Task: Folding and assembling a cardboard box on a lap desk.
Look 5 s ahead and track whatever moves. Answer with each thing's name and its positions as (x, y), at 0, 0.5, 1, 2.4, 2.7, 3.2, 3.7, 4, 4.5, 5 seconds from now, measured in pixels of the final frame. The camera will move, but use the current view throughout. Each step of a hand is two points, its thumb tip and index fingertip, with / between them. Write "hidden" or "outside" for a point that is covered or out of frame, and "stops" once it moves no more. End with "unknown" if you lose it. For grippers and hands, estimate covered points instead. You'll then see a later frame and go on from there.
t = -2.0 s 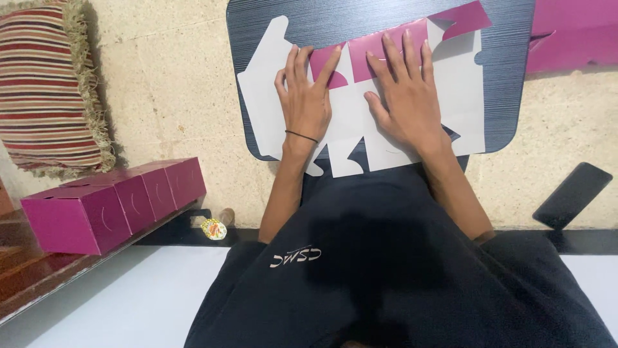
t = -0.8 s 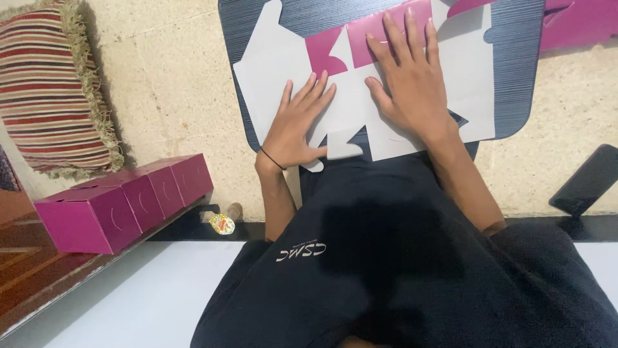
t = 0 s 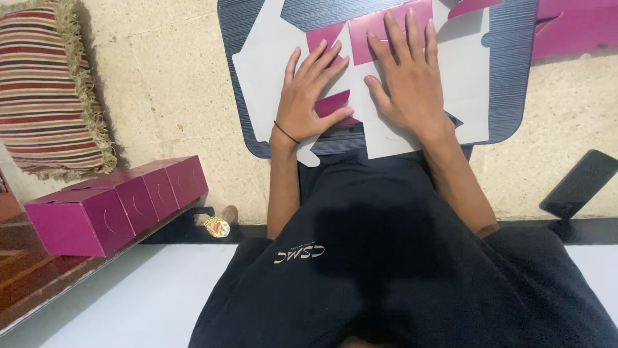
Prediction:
magenta and white cardboard box blank: (363, 81) (363, 82) (364, 82) (367, 83) (366, 84) (366, 84) (367, 84) (367, 83) (358, 78) (339, 69)
left hand: (358, 109)/(350, 58) (373, 127)/(352, 50) (366, 122)/(355, 56) (336, 128)/(340, 49) (348, 130)/(343, 46) (374, 120)/(349, 47) (358, 133)/(357, 48) (349, 127)/(349, 56) (345, 118)/(337, 57) (309, 97)/(296, 47)
right hand: (367, 75)/(370, 35) (367, 76)/(370, 34) (367, 77)/(369, 35) (369, 77)/(372, 35) (369, 80)/(374, 36) (368, 78)/(372, 37) (369, 78)/(372, 36) (369, 78)/(372, 34) (382, 135)/(386, 68) (373, 164)/(359, 86)

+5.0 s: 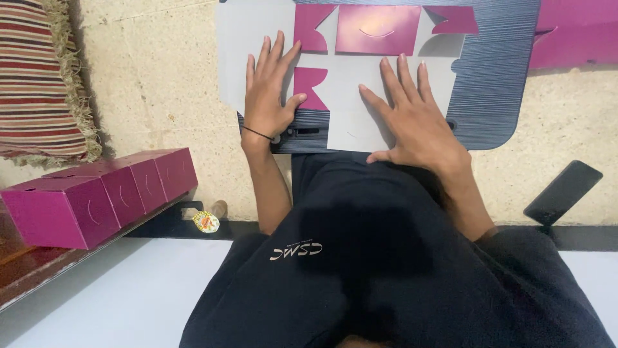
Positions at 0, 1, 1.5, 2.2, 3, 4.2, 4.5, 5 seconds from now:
magenta and white cardboard box blank: (340, 68) (340, 40) (338, 38) (342, 50) (359, 44) (354, 46) (336, 48) (332, 55)
left hand: (308, 94)/(299, 42) (307, 64)/(306, 51) (349, 71)/(331, 53) (329, 74)/(326, 86) (364, 130)/(354, 136) (347, 88)/(350, 106) (343, 94)/(343, 90) (351, 95)/(344, 85)
right hand: (369, 164)/(360, 85) (385, 72)/(413, 43) (388, 67)/(413, 30) (342, 105)/(340, 107) (381, 84)/(366, 112) (355, 95)/(356, 110) (367, 87)/(361, 123) (372, 94)/(359, 123)

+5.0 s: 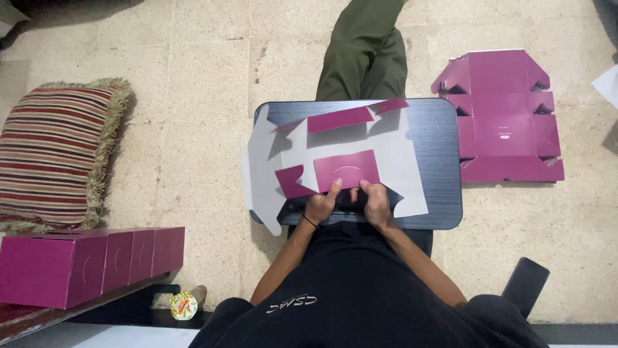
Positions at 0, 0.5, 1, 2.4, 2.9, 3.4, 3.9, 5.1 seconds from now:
magenta and white cardboard box blank: (330, 153) (326, 156) (323, 158) (309, 159) (305, 159) (307, 156) (302, 169) (300, 168)
left hand: (343, 181)/(337, 174) (339, 179)/(338, 185) (349, 181)/(345, 172) (335, 174)/(336, 194) (332, 172)/(336, 191) (332, 177)/(335, 194) (350, 181)/(343, 180) (356, 185)/(347, 173)
right hand: (359, 179)/(349, 200) (360, 177)/(347, 194) (361, 178)/(350, 192) (339, 190)/(339, 187) (348, 183)/(347, 189) (354, 180)/(349, 192) (353, 175)/(351, 197) (372, 170)/(357, 194)

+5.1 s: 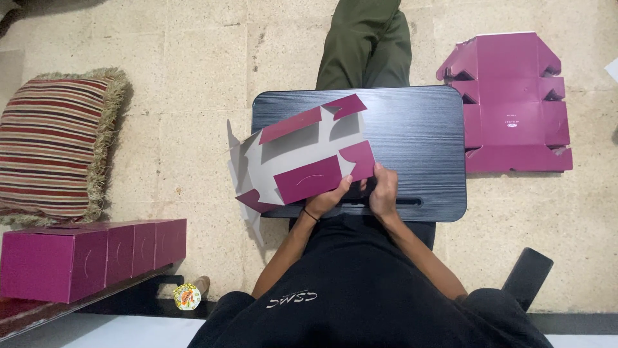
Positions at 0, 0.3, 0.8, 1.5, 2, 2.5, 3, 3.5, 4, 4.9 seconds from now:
magenta and white cardboard box blank: (299, 160) (304, 160) (309, 151) (327, 150) (329, 148) (339, 147) (347, 147) (351, 150) (361, 148) (374, 146)
left hand: (357, 178)/(348, 166) (329, 178)/(324, 170) (321, 165)/(338, 181) (344, 175)/(342, 169) (338, 171)/(338, 165) (343, 175)/(338, 163) (341, 176)/(332, 158) (327, 182)/(316, 166) (338, 177)/(337, 160) (339, 169)/(319, 155)
right hand: (374, 162)/(358, 187) (374, 164)/(361, 190) (394, 159)/(366, 174) (354, 169)/(358, 160) (346, 172)/(353, 179) (346, 174)/(352, 187) (351, 172)/(353, 183) (356, 171)/(360, 180) (356, 193)/(360, 190) (346, 191)/(353, 184)

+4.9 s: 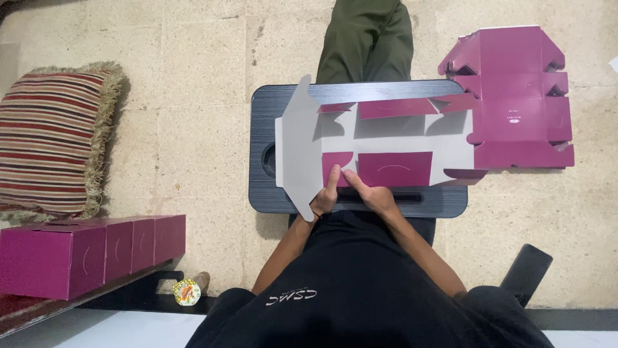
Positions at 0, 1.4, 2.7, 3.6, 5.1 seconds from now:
magenta and white cardboard box blank: (375, 141) (387, 143) (384, 137) (384, 137) (404, 145)
left hand: (339, 164)/(319, 150) (354, 169)/(339, 150) (337, 170)/(348, 174) (319, 151)/(331, 155) (347, 160)/(342, 171)
right hand: (346, 187)/(353, 179) (353, 180)/(357, 175) (369, 174)/(373, 168) (343, 172)/(352, 182) (334, 170)/(350, 165)

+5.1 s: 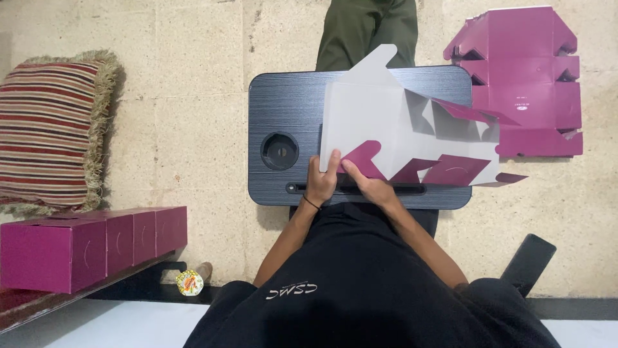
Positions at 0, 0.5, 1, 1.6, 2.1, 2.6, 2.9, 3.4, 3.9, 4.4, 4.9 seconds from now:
left hand: (347, 150)/(343, 161) (339, 150)/(336, 171) (329, 153)/(333, 172) (341, 152)/(337, 173) (342, 153)/(339, 175) (342, 151)/(338, 171) (341, 150)/(337, 166) (341, 149)/(338, 165) (341, 148)/(339, 162) stops
right hand: (334, 161)/(351, 155) (324, 165)/(340, 157) (346, 172)/(350, 167) (347, 169)/(348, 163) (335, 169)/(334, 165) (363, 171)/(347, 163) (353, 174)/(340, 168) (355, 176)/(341, 170) (357, 175)/(342, 168) (368, 164)/(351, 159) (362, 171)/(344, 163)

